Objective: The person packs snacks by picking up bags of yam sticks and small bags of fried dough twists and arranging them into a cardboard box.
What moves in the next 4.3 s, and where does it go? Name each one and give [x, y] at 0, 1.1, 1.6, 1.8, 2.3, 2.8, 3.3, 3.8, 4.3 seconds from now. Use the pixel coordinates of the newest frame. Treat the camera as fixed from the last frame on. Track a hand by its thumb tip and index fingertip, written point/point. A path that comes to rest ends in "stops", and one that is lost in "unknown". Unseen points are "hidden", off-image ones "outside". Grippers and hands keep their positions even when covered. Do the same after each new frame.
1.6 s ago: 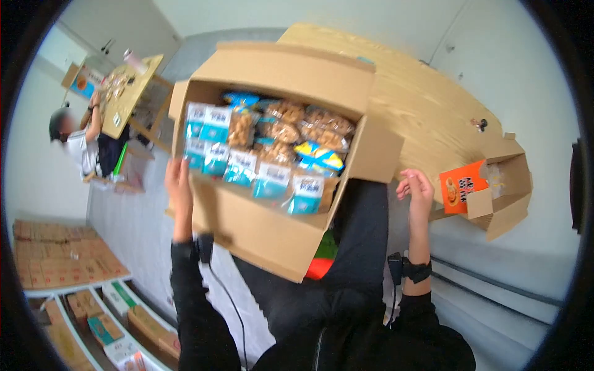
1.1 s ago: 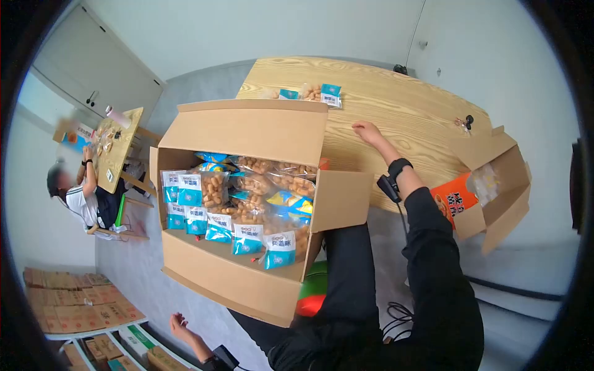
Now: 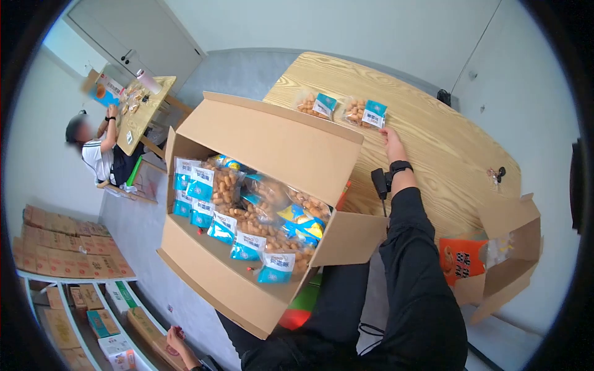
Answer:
clear snack bag with teal and white label: [365, 112] [321, 352] [256, 342] [257, 342] [257, 338] [264, 332] [268, 338] [216, 227] [235, 201]
left hand: [171, 326]/[177, 328] [263, 352]/[270, 325] [237, 319]/[259, 310] [247, 325]/[262, 314] [251, 319]/[262, 315] [247, 312]/[260, 308] [256, 323]/[258, 314] [191, 208]/[195, 205] [217, 187]/[214, 191]
right hand: [382, 132]/[381, 135] [393, 334]/[390, 332] [294, 314]/[285, 310] [277, 320]/[283, 315] [274, 321]/[273, 311] [275, 312]/[276, 308] [277, 308]/[278, 308] [367, 298]/[353, 298] [372, 297]/[359, 299]

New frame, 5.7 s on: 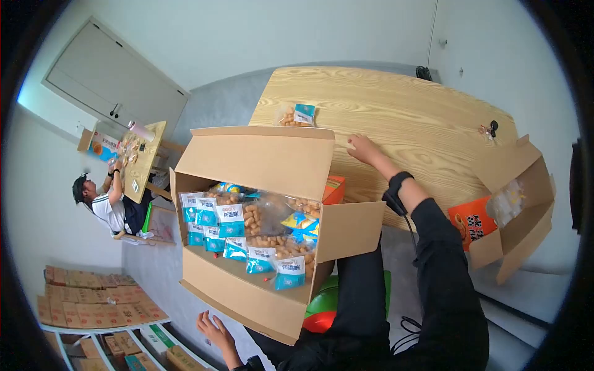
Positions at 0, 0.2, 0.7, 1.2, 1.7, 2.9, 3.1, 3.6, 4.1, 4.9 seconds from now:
clear snack bag with teal and white label: [297, 116] [297, 116] [297, 116] [297, 116] [296, 116] [374, 143] [378, 158] [409, 192] [419, 253] [284, 318]
left hand: [215, 318]/[208, 314] [213, 325]/[206, 322] [213, 345]/[207, 341] [217, 354]/[208, 349] [218, 352]/[211, 349] outside/[191, 358] outside outside outside [263, 312]/[273, 303]
right hand: [347, 149]/[349, 141] [324, 140]/[323, 137] [316, 123]/[315, 130] [313, 123]/[314, 129] [315, 122]/[314, 126] [379, 149]/[379, 154] [392, 161]/[388, 166] [423, 205]/[418, 200] [453, 284]/[450, 280] [289, 303]/[280, 302]

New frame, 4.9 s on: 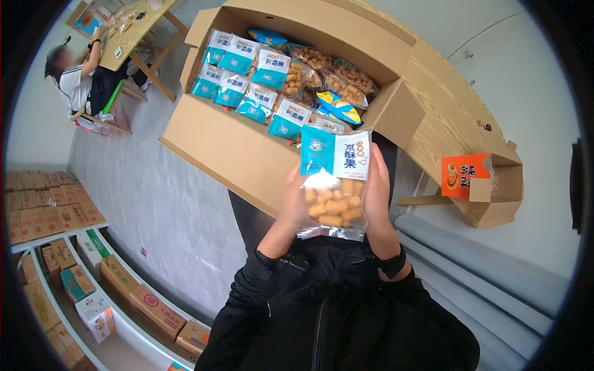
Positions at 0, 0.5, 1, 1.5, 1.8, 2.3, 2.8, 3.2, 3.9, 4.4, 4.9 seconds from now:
clear snack bag with teal and white label: [334, 180] [334, 183] [316, 173] [337, 127] [313, 78] [307, 64] [307, 85] [324, 89] stops
large open cardboard box of snacks: [286, 90] [286, 90] [286, 90] [286, 90] [286, 90] [286, 90] [286, 90] [286, 90] [278, 92] [281, 88] [330, 71]
left hand: [311, 166]/[321, 159] [315, 171]/[323, 165] [293, 164]/[296, 154] [282, 186]/[274, 167] [238, 200]/[229, 190] [243, 202]/[227, 191] [246, 202]/[227, 189] [252, 215]/[237, 204] [314, 181]/[274, 163] [330, 163]/[280, 147] [296, 113]/[286, 89]
right hand: [369, 148]/[353, 148] [366, 151]/[354, 151] [356, 149]/[351, 138] [333, 143]/[366, 80] [308, 98]/[329, 38] [307, 77]/[313, 25] [307, 106]/[298, 71] [365, 63]/[363, 36] [384, 81]/[390, 81] [388, 87]/[397, 90] [404, 127]/[403, 137]

